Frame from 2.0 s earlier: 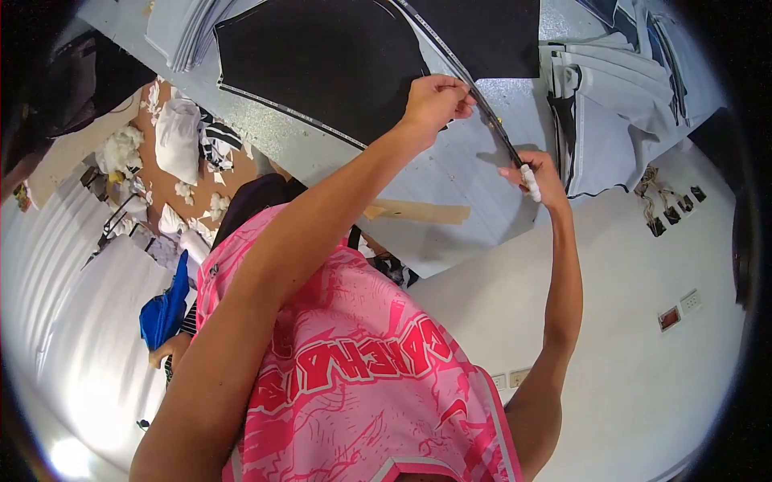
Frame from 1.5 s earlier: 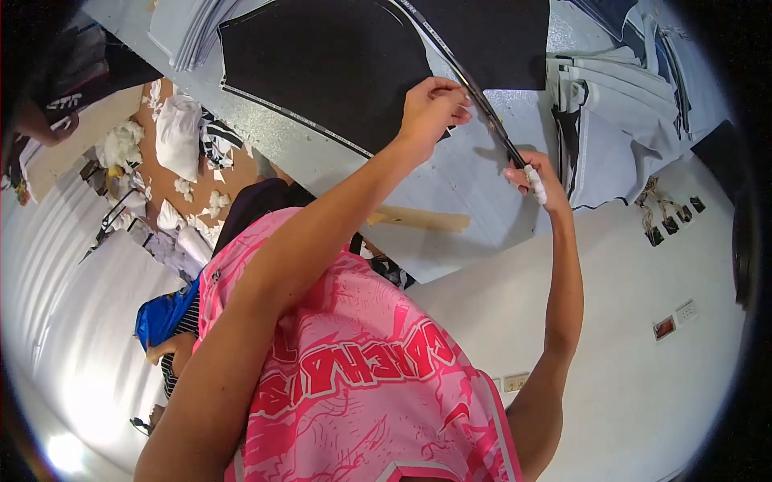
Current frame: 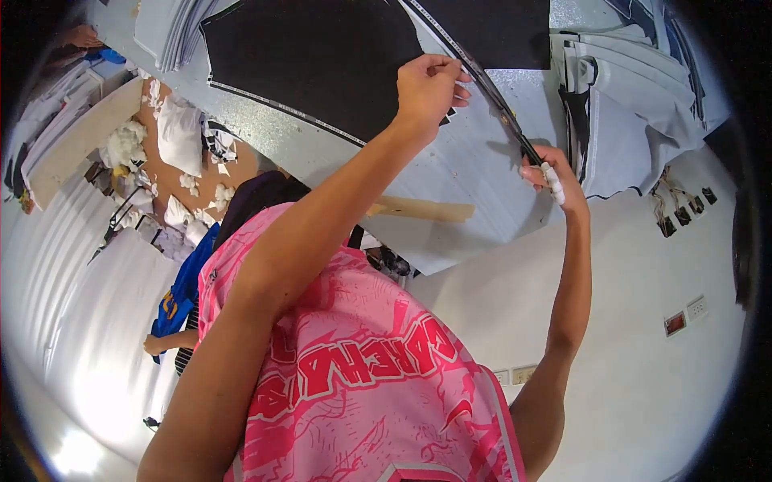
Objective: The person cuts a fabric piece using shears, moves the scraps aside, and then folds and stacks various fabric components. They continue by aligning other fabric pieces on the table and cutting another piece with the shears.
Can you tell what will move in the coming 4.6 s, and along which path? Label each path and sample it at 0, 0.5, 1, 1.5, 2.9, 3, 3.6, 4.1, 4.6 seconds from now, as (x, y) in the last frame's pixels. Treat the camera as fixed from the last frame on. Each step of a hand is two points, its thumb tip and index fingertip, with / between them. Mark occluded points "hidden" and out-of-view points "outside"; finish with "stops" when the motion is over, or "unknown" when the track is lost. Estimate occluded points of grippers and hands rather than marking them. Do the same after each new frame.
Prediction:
large black-handled shears: (511, 123) (505, 117) (503, 117) (499, 117) (493, 112) (493, 112) (492, 114) (488, 115) (482, 104)
left hand: (460, 62)/(459, 66) (461, 64)/(464, 70) (460, 64)/(463, 69) (456, 65)/(460, 71) (449, 66)/(451, 70) (448, 65)/(450, 70) (453, 76)/(454, 76) stops
right hand: (519, 170)/(531, 174) (508, 163)/(525, 167) (505, 167)/(525, 171) (500, 166)/(521, 171) (497, 161)/(517, 167) (497, 162)/(515, 168) (495, 163)/(515, 167) (488, 162)/(511, 168) (486, 153)/(510, 160)

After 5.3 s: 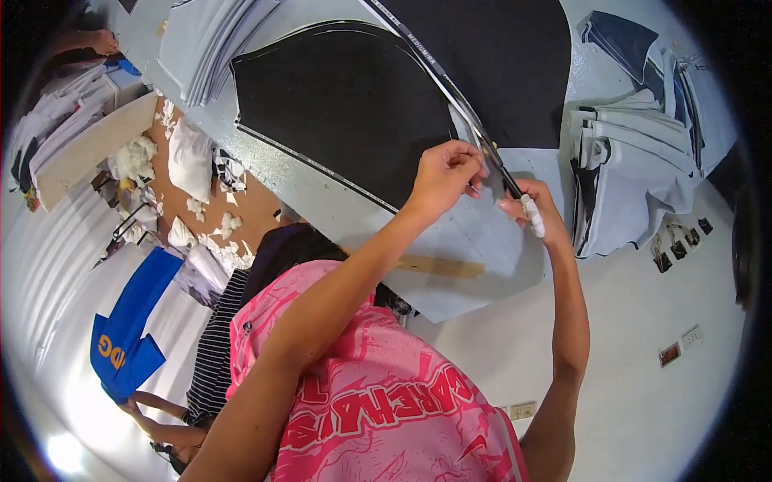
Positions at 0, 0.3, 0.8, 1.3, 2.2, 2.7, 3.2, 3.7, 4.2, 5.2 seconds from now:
large black-handled shears: (496, 160) (493, 155) (504, 154) (500, 151) (501, 161) (505, 165) (506, 159) (502, 147) (497, 132) (478, 93)
thin white fabric edge strip: (479, 147) (475, 143) (485, 139) (470, 116) (470, 116) (477, 105) (475, 109) (474, 109) (470, 103) (469, 96)
left hand: (480, 157)/(483, 159) (478, 157)/(481, 160) (486, 156)/(488, 156) (463, 143)/(464, 143) (453, 104)/(445, 95) (479, 103)/(473, 105) (471, 119)/(467, 118) (468, 125)/(465, 125) (465, 128)/(464, 124) (458, 136)/(457, 132)
right hand: (497, 205)/(516, 210) (494, 204)/(514, 212) (505, 205)/(526, 215) (500, 201)/(519, 201) (493, 223)/(511, 227) (501, 220)/(516, 224) (504, 211)/(518, 217) (500, 199)/(515, 209) (489, 184)/(513, 194) (477, 145)/(498, 160)

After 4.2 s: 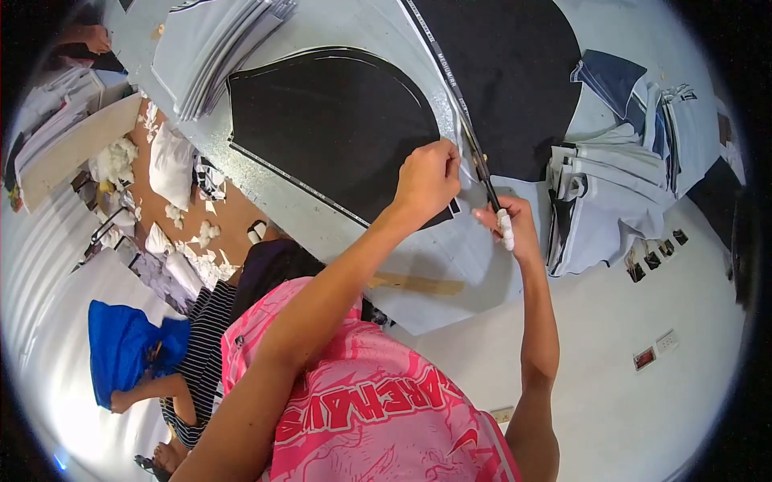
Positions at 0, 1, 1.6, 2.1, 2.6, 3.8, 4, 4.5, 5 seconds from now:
large black-handled shears: (482, 166) (473, 133) (470, 116) (464, 97) (455, 83) (443, 49) (444, 50) (434, 27) (426, 17)
thin white fabric edge strip: (458, 135) (458, 129) (458, 128) (457, 123) (454, 118) (454, 117) (457, 117) (453, 111) (447, 122)
left hand: (453, 162)/(452, 158) (446, 171)/(446, 167) (448, 172)/(446, 163) (445, 175)/(446, 161) (444, 178)/(447, 161) (441, 175)/(442, 163) (441, 176)/(442, 164) (441, 177)/(441, 165) (445, 184)/(446, 170)
right hand: (472, 215)/(494, 224) (464, 181)/(482, 195) (461, 160)/(475, 177) (454, 142)/(469, 160) (439, 124)/(456, 144) (426, 84)/(442, 108) (428, 82)/(436, 107) (412, 65)/(441, 85) (402, 62)/(436, 87)

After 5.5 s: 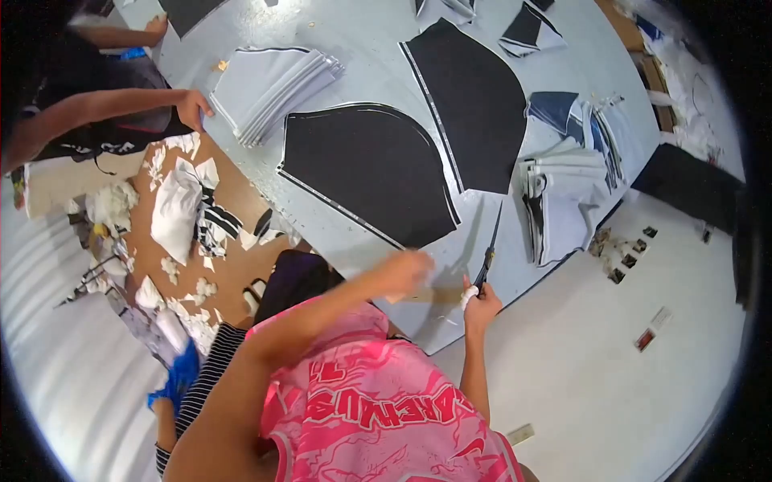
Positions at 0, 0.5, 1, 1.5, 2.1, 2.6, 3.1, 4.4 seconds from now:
large black-handled shears: (490, 252) (481, 265) (479, 273) stops
black fabric sleeve panel: (473, 105) (473, 105) (466, 100) (380, 163) stops
black fabric sleeve panel with pale underside: hidden outside outside outside outside outside outside (388, 240)
left hand: (423, 277)/(427, 273) (385, 63)/(378, 51) (418, 44)/(410, 41) (305, 162)/(300, 156) (370, 71)/(367, 62) outside outside (254, 175)/(275, 178)
right hand: (467, 278)/(472, 293) (471, 287)/(482, 288) (484, 174)/(486, 182) (424, 234)/(431, 237) (408, 263)/(423, 266) (390, 297)/(402, 303) (448, 240)/(462, 242) (474, 313)/(464, 319)

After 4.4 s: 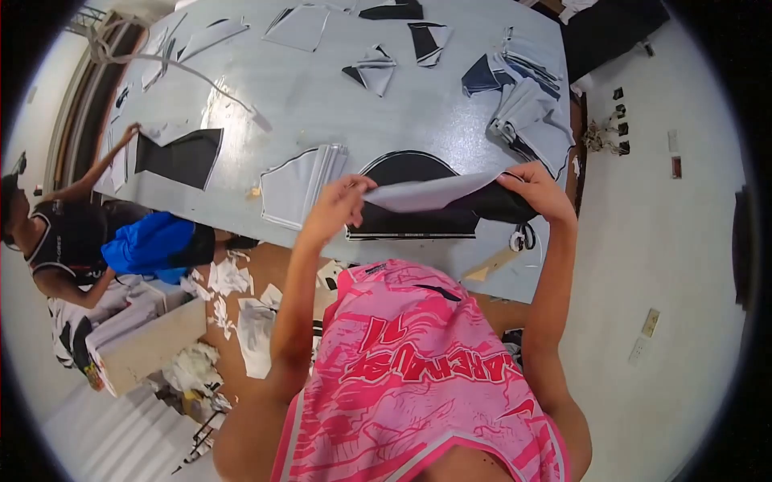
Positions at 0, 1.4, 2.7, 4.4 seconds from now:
black fabric sleeve panel with pale underside: (444, 195) (423, 203) (409, 185) (394, 158)
left hand: (364, 186)/(372, 188) (350, 169)/(355, 186) (354, 205)/(352, 211) (353, 210)/(353, 206)
right hand: (498, 173)/(501, 186) (507, 206)/(509, 209) (470, 194)/(474, 200) (531, 361)/(526, 362)

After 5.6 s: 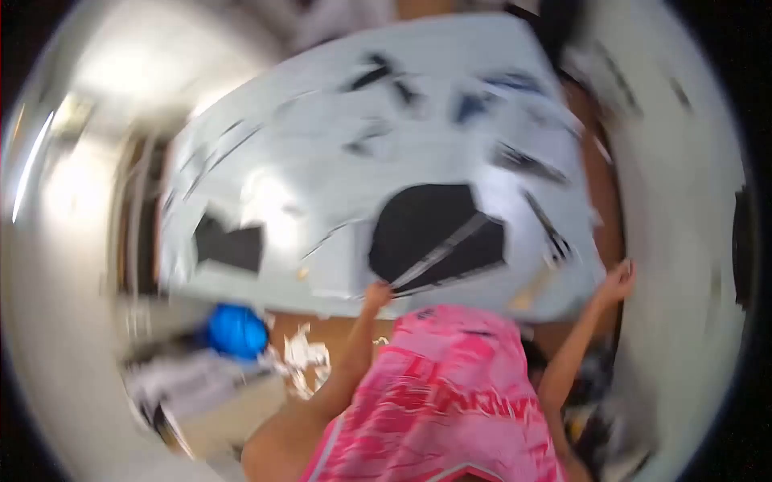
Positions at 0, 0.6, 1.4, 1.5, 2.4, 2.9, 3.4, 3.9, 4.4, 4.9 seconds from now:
black fabric sleeve panel with pale underside: (420, 227) (402, 237) (417, 226) (414, 225) (434, 242) (442, 246) (448, 249) (453, 250) (454, 244) (442, 247)
left hand: (389, 285)/(390, 290) (384, 284)/(384, 287) (387, 284)/(388, 286) (387, 284)/(387, 285) (391, 289)/(389, 292) (395, 291)/(392, 296) (402, 292)/(400, 302) (404, 293)/(400, 305) (440, 264)/(441, 267) (446, 258)/(444, 257)
right hand: (622, 262)/(633, 259) (346, 233)/(347, 228) (472, 213)/(477, 211) (469, 212)/(473, 211) (498, 252)/(504, 254) (500, 262)/(511, 266) (505, 261)/(510, 266) (511, 265)/(514, 266) (466, 264)/(471, 263) (488, 287)/(496, 278)

